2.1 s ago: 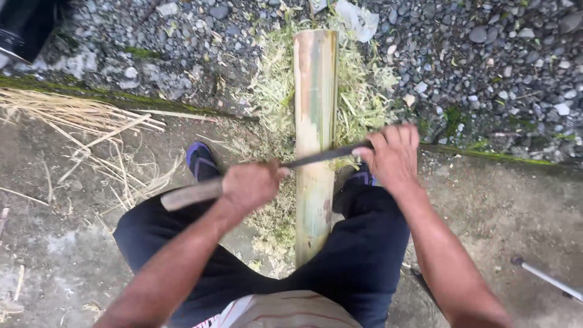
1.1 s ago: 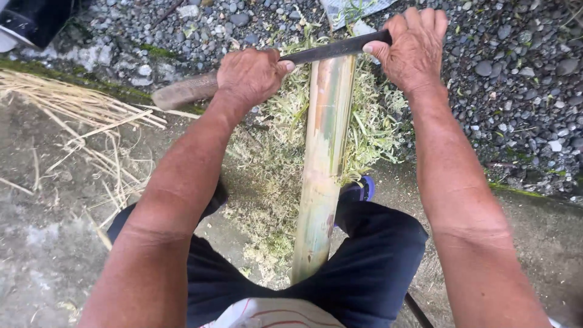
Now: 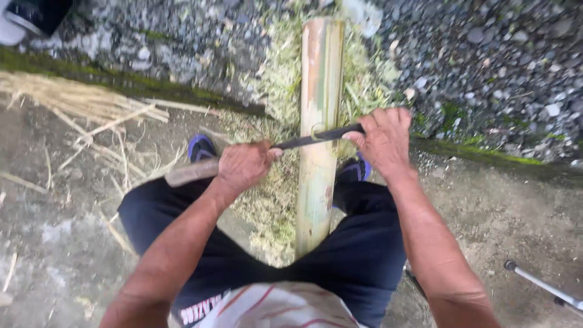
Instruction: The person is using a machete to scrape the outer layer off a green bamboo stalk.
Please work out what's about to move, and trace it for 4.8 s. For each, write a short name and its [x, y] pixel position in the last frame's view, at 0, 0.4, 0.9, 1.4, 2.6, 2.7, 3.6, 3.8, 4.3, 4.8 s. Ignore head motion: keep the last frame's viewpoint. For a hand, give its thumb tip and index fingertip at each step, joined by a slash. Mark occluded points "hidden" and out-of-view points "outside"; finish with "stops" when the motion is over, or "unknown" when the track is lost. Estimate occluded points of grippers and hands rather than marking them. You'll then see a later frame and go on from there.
machete with wooden handle: [291, 143] [298, 31] [297, 46] [297, 102] [302, 135] [301, 98] [332, 164] [329, 157] [301, 100] [307, 32]
left hand: [282, 149]/[266, 151] [292, 40]/[271, 51] [293, 54]/[270, 63] [282, 112]/[265, 113] [293, 132]/[274, 139] [292, 106]/[271, 115] [331, 171]/[312, 169] [327, 165]/[307, 164] [290, 113]/[273, 121] [306, 33]/[287, 40]
right hand: [345, 136]/[363, 120] [363, 23]/[381, 11] [363, 42]/[381, 32] [353, 99]/[368, 89] [360, 117]/[376, 105] [358, 88]/[376, 76] [343, 174]/[353, 163] [365, 162]/[372, 151] [377, 94]/[388, 59] [374, 24]/[391, 12]

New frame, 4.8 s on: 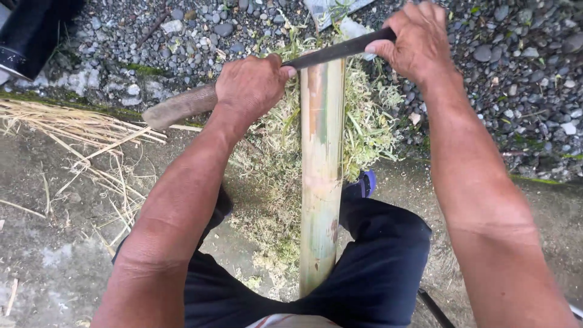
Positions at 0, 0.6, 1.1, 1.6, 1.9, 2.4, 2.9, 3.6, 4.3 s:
machete with wooden handle: [296, 64] [297, 171] [290, 77] [292, 181] [294, 95] [300, 178] [295, 146] [297, 162] [287, 122]
left hand: [292, 70]/[274, 74] [287, 175]/[269, 178] [283, 87]/[263, 94] [282, 186]/[264, 190] [285, 110]/[267, 115] [287, 176]/[271, 178] [288, 169]/[268, 170] [285, 181]/[269, 183] [281, 131]/[256, 141]
right hand: [370, 51]/[390, 34] [358, 159]/[379, 143] [360, 70]/[386, 56] [353, 176]/[377, 158] [361, 94]/[384, 74] [360, 162]/[382, 151] [359, 156]/[382, 144] [356, 168]/[375, 154] [356, 122]/[380, 111]

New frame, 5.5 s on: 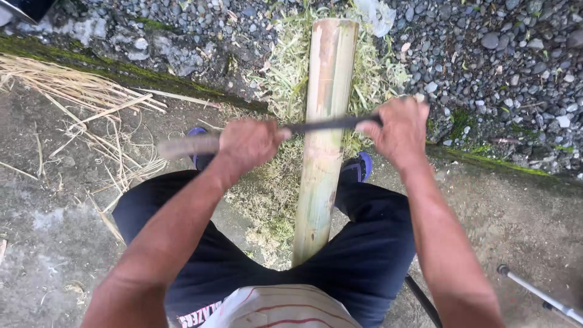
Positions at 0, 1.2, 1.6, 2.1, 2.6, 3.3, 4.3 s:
machete with wooden handle: [296, 128] [298, 59] [294, 102] [295, 132] [300, 93] [300, 133] [300, 127]
left hand: [290, 132]/[266, 140] [294, 63]/[270, 72] [281, 111]/[266, 115] [289, 127]/[267, 134] [287, 98]/[274, 104] [293, 135]/[269, 147] [288, 133]/[271, 139]
right hand: [354, 131]/[377, 120] [360, 57]/[385, 49] [352, 106]/[374, 96] [355, 127]/[375, 118] [360, 88]/[383, 82] [359, 124]/[379, 114] [354, 126]/[377, 119]

